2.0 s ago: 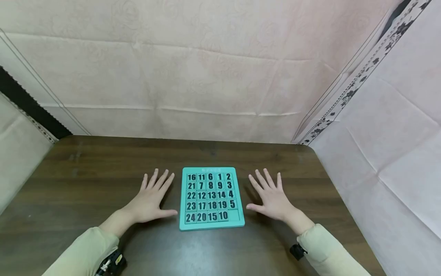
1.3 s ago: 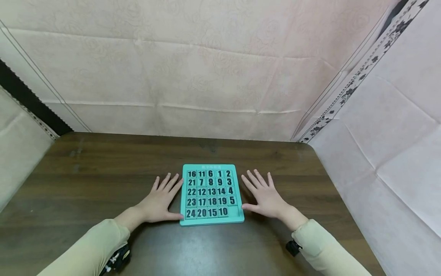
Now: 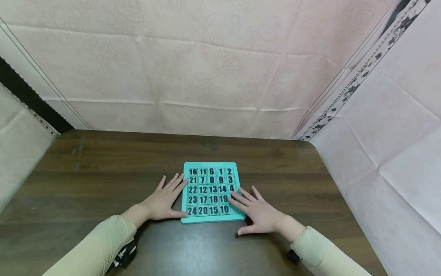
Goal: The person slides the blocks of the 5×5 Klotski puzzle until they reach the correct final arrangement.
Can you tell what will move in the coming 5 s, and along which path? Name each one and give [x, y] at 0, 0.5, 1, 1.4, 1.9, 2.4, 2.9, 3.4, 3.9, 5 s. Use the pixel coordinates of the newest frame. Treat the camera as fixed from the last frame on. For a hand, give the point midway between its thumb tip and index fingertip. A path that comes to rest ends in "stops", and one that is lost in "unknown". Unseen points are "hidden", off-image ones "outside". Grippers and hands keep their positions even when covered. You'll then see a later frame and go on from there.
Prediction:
teal tile number 10: [224, 209] [224, 209] [227, 210] [232, 209] [234, 209] hidden hidden hidden hidden hidden
teal tile number 15: [214, 210] [214, 210] [214, 210] [214, 210] [214, 210] [214, 210] [217, 210] [220, 209] [224, 209] hidden
right hand: [231, 215] [225, 221] [225, 223] [231, 224] [235, 223] [228, 222] unknown

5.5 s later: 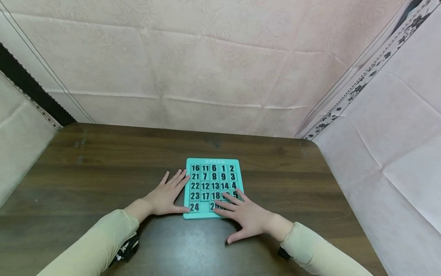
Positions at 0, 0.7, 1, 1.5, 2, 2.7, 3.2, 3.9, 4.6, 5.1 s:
teal tile number 24: [194, 207] [194, 207] [194, 207] [201, 207] [205, 207] stops
teal tile number 23: [195, 196] [195, 196] [195, 196] [195, 196] [195, 196] [195, 196] hidden hidden [195, 207] [195, 207]

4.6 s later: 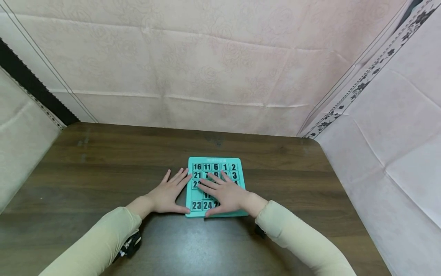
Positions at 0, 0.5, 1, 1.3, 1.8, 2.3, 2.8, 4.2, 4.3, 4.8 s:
teal tile number 21: [197, 176] [197, 176] [197, 176] [197, 176] [197, 176] hidden hidden [197, 185] stops

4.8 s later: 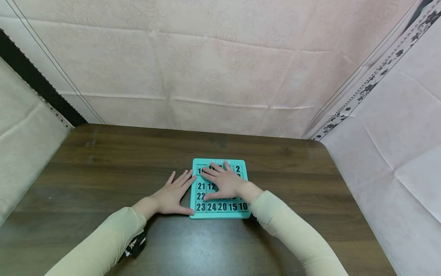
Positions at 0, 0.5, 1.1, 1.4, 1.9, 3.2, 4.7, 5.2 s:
teal tile number 11: [211, 168] [211, 168] [211, 168] hidden hidden [202, 168] stops
teal tile number 6: [220, 168] [220, 168] hidden hidden hidden hidden [211, 168] [211, 168]

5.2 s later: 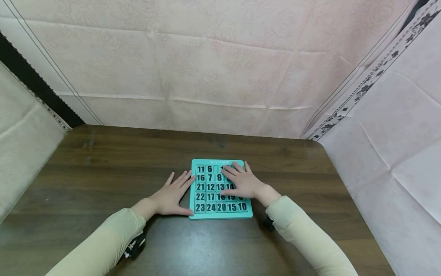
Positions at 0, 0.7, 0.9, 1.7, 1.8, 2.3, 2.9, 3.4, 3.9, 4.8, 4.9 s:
teal tile number 2: [237, 169] [237, 169] [237, 169] [229, 169] stops
teal tile number 3: hidden [238, 178] [238, 178] [238, 177] [238, 177] [238, 177] [237, 173] [236, 169] stops
right hand: [220, 181] [227, 177] [231, 178] unknown

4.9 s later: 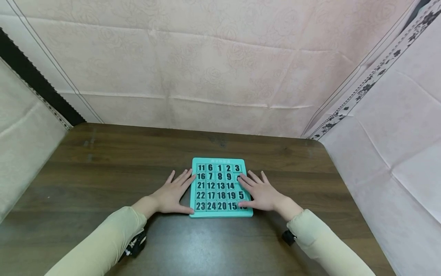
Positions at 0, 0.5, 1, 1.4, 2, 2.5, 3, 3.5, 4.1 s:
teal tile number 10: [243, 206] [243, 206] [243, 206] [243, 206] [243, 206] [243, 206] [243, 204] [241, 196] [241, 194]
teal tile number 5: [241, 195] [241, 195] [241, 194] [240, 191] [240, 188] stops
right hand: [236, 191] [236, 190] [240, 208] [239, 207] unknown

